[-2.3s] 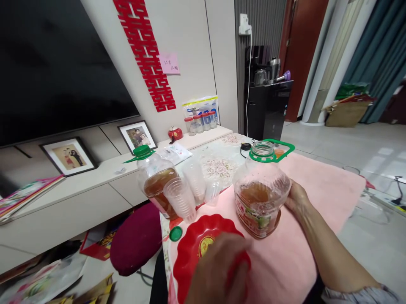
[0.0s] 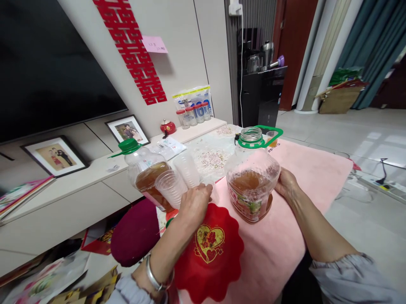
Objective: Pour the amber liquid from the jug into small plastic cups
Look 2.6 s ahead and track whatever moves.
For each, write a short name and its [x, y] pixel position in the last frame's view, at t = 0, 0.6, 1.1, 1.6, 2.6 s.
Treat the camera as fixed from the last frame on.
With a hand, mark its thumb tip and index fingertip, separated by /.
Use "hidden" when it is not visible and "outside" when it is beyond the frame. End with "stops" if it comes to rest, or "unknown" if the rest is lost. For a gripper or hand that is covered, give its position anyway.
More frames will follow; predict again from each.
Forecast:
small clear plastic cup: [208, 183] [209, 188] [202, 180] [202, 224] [201, 230]
left hand: [206, 198]/[207, 196] [206, 195]/[206, 196] [199, 187]/[200, 189] [199, 232]/[199, 239] [268, 219]/[222, 193]

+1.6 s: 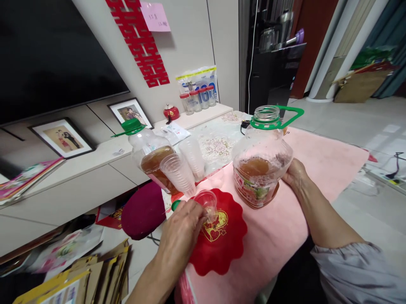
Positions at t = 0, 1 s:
left hand: [203, 214]/[203, 220] [274, 205]/[227, 178]
right hand: [279, 149]/[274, 150] [278, 154]/[267, 153]

